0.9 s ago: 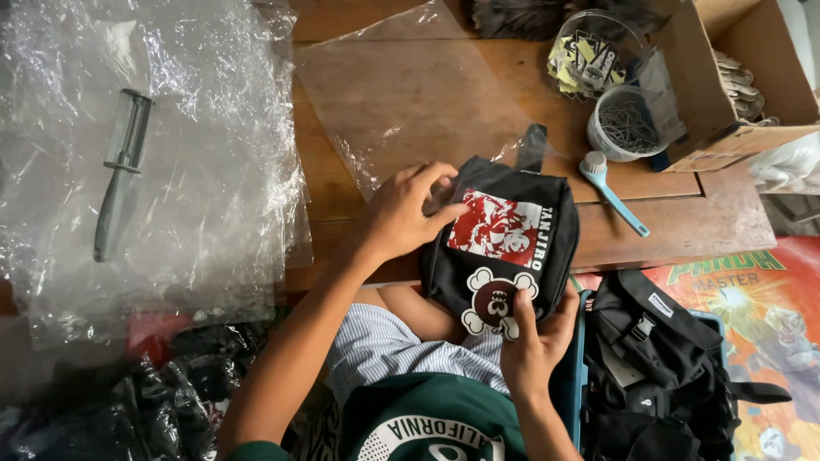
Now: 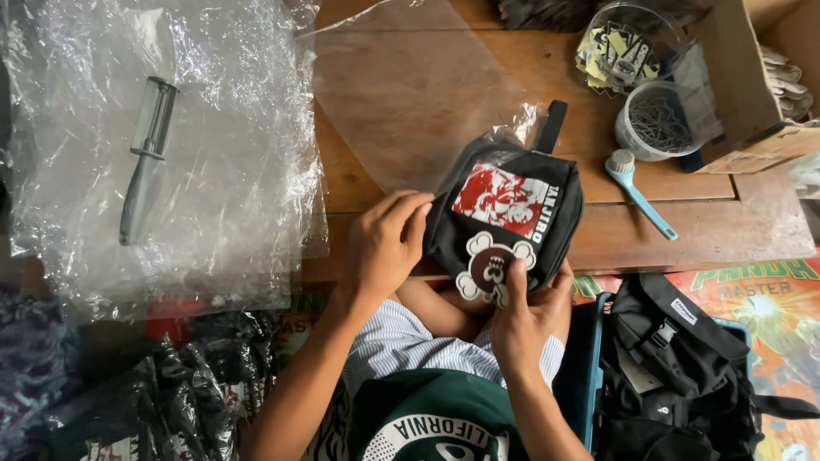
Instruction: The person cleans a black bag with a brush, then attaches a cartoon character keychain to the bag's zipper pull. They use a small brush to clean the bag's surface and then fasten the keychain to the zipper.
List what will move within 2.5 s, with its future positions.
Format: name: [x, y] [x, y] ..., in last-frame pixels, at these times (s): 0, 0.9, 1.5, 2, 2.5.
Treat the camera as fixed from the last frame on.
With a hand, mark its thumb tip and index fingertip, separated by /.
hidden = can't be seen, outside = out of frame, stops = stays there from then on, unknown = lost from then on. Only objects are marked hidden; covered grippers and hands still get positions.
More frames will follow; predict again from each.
black pouch with red and white print: [505, 215] [501, 194] [490, 185] [483, 168] [467, 165]
skull and crossbones tag: [493, 268] [474, 246] [449, 242] [430, 220] [406, 217]
left hand: [428, 207]/[437, 198] [420, 231]/[431, 221] [441, 256]/[440, 235] [491, 270]/[479, 232] [487, 230]/[494, 198]
right hand: [529, 262]/[554, 247] [492, 246]/[538, 232] [479, 239]/[504, 233] [586, 130]/[620, 122] [555, 143]/[559, 148]

